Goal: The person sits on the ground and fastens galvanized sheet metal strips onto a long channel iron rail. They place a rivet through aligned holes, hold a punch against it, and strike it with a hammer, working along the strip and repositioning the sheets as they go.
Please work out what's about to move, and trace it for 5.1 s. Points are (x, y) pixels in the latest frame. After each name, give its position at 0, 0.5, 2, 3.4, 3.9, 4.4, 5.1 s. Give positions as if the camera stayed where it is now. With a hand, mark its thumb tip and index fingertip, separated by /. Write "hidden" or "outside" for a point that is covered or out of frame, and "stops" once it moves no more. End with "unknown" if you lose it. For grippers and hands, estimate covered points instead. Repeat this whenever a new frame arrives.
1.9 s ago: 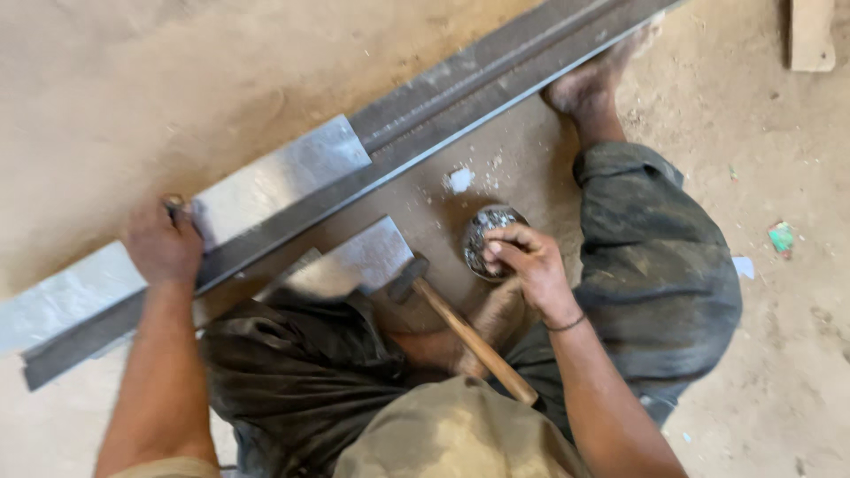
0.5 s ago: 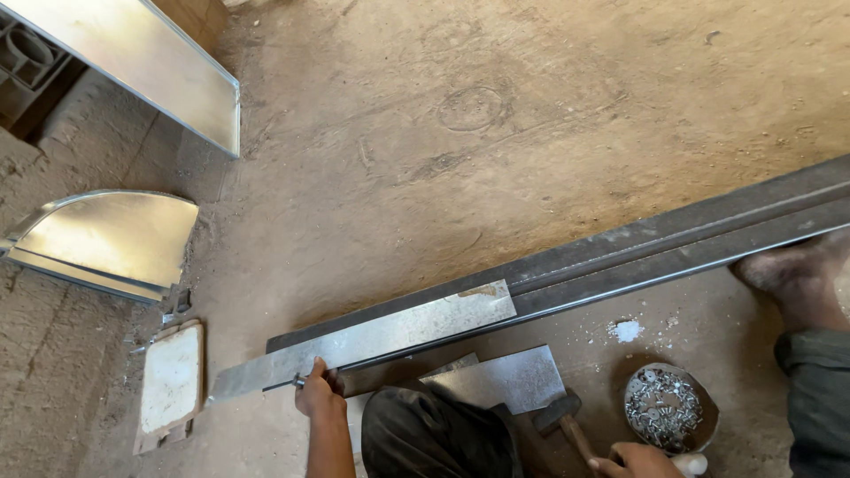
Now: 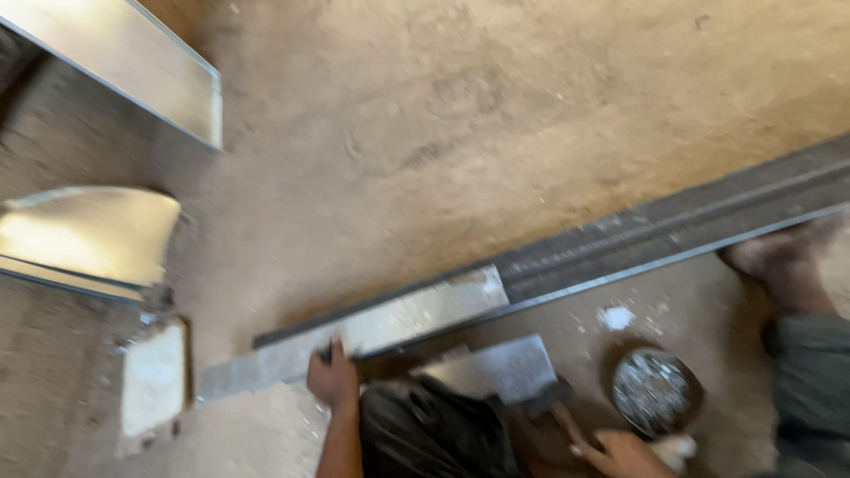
long galvanized metal strip: (353, 335) (344, 342) (332, 344) (339, 343) (339, 339) (339, 343) (334, 346)
wooden-handled hammer: (574, 432) (573, 384) (513, 273) (520, 314) (519, 298) (518, 301) (481, 304)
small steel punch: (325, 353) (453, 270) (453, 264) (454, 264) (457, 269) stops
left hand: (339, 329)/(336, 343) (464, 266)/(450, 265) (457, 262)/(451, 265) (459, 263)/(451, 266) (463, 269)/(453, 267) (464, 271)/(451, 266) (459, 272)/(447, 260)
right hand: (568, 449)/(590, 455) (581, 422)/(589, 423) (533, 278)/(542, 303) (552, 319)/(555, 343) (545, 308)/(550, 333) (537, 309)/(542, 332) (512, 306)/(521, 331)

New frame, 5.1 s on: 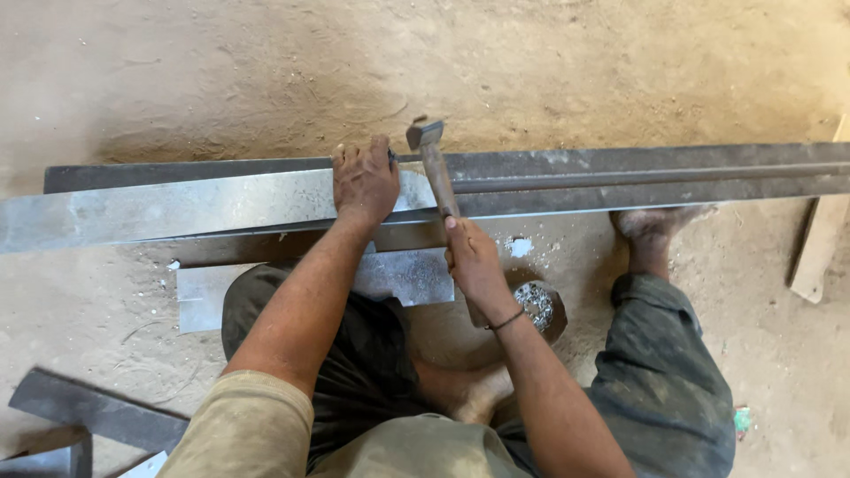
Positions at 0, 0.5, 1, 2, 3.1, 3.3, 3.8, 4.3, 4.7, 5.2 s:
long galvanized metal strip: (206, 207) (211, 204) (210, 205) (219, 194) (235, 185) (236, 186) (240, 188) (260, 185) (259, 189) (245, 195)
wooden-handled hammer: (448, 212) (487, 299) (487, 338) (487, 338) (487, 338) (487, 338) (487, 338) (487, 338) (487, 338) (575, 284)
small steel punch: (390, 158) (390, 158) (427, 177) (386, 164) (382, 162) (382, 162) (382, 158) (401, 121) (436, 153) (444, 157)
left hand: (397, 158)/(385, 138) (393, 156)/(384, 147) (416, 180)/(421, 171) (386, 161)/(381, 158) (386, 160)/(379, 154) (395, 161)/(382, 155) (397, 159)/(382, 162) (415, 127)/(416, 126) (444, 161)/(443, 152) (453, 166)/(446, 156)
right hand: (454, 216)/(451, 242) (486, 311)/(484, 327) (514, 361)/(506, 350) (456, 183)/(452, 176) (555, 196)/(610, 151) (515, 128)/(518, 127) (438, 194)/(444, 203) (450, 191)/(456, 200) (468, 276)/(483, 284) (569, 324)/(562, 308)

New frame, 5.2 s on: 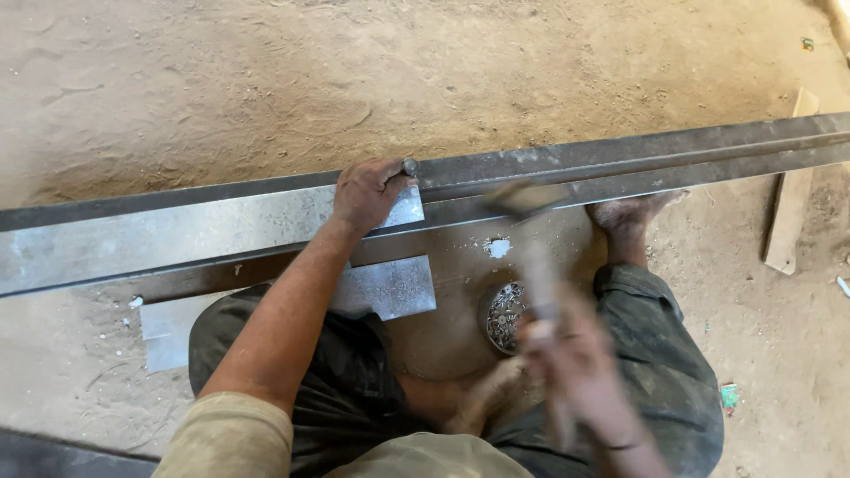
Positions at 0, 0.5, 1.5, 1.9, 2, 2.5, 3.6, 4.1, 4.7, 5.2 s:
long galvanized metal strip: (193, 234) (175, 230) (185, 233) (181, 233) (191, 234) (282, 221) (270, 228) (286, 224) (283, 224) (278, 222)
wooden-handled hammer: (545, 299) (483, 262) (716, 248) (483, 295) (485, 348) (476, 391) stops
small steel punch: (405, 171) (403, 168) (380, 141) (381, 143) (397, 158) (398, 184) (397, 183) (399, 184) (395, 184) (392, 186)
left hand: (415, 180)/(408, 170) (411, 174)/(407, 166) (370, 163)/(366, 147) (379, 157)/(376, 144) (395, 168)/(391, 154) (399, 191)/(398, 185) (408, 192)/(396, 185) (406, 194)/(397, 187) (403, 195)/(393, 190) (391, 195)/(391, 190)
right hand: (543, 337)/(536, 320) (480, 257)/(478, 276) (646, 287)/(601, 255) (473, 310)/(479, 324) (473, 352)/(478, 361) (506, 377)/(513, 379) (575, 312)/(584, 309) (613, 330)/(617, 323) (600, 337)/(616, 323) (595, 343)/(621, 341)

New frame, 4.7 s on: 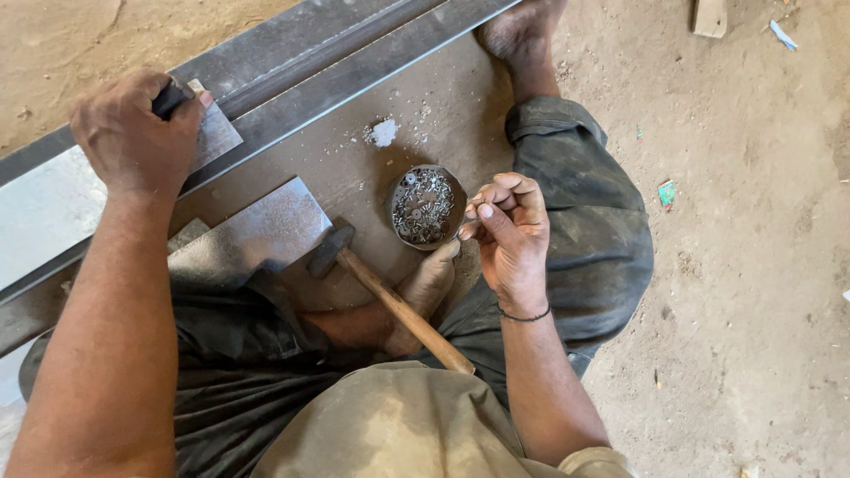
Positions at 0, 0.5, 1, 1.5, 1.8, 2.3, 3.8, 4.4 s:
long galvanized metal strip: (33, 219) (29, 218) (21, 215) (22, 215) (21, 215) (20, 217) (196, 145) (191, 143)
small steel punch: (170, 98) (171, 102) (170, 100) (172, 100) (172, 101) (172, 100) (153, 105) (145, 107)
left hand: (192, 111)/(173, 108) (178, 115)/(173, 108) (175, 116)/(176, 105) (176, 117)/(176, 107) (176, 116)/(175, 105) (174, 118)/(176, 106) (167, 125)/(163, 115) (162, 128)/(165, 130)
right hand: (485, 207)/(499, 184) (481, 215)/(507, 204) (481, 219)/(494, 208) (502, 211)/(495, 198) (504, 212)/(497, 201) (497, 217)/(497, 205) (425, 218)/(415, 210) (459, 199)/(444, 192)

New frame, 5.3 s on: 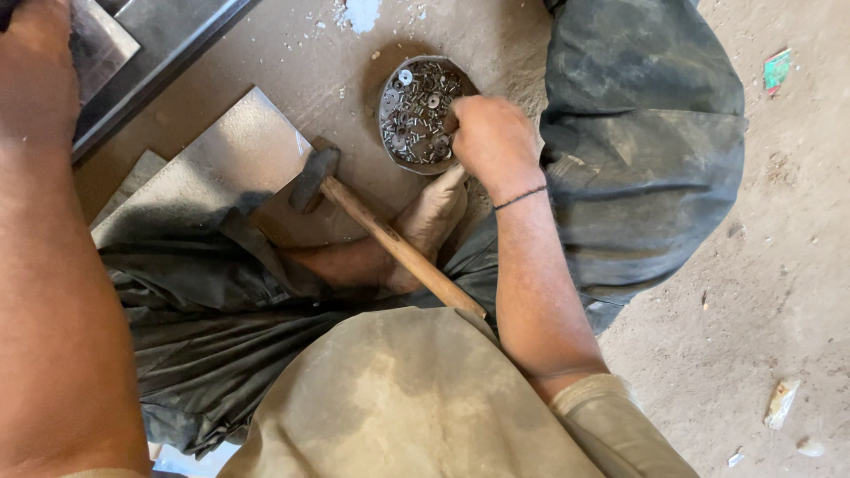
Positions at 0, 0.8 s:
right hand: (463, 132)/(453, 127) (461, 100)/(443, 87)

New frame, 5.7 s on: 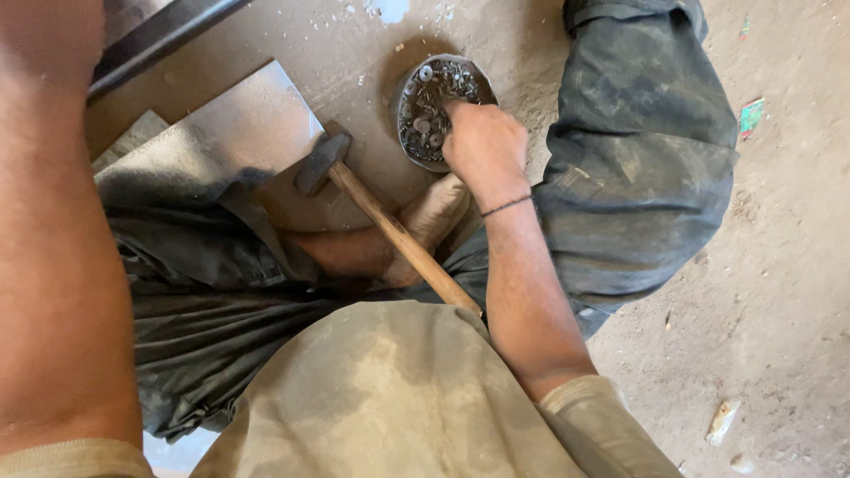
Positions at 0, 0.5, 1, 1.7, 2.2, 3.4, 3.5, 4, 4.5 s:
wooden-handled hammer: (390, 227) (390, 227) (390, 227) (390, 227) (390, 227) outside (766, 175) outside outside
right hand: (461, 125)/(449, 103) (442, 96)/(446, 88) (401, 62)/(414, 58) outside outside unknown

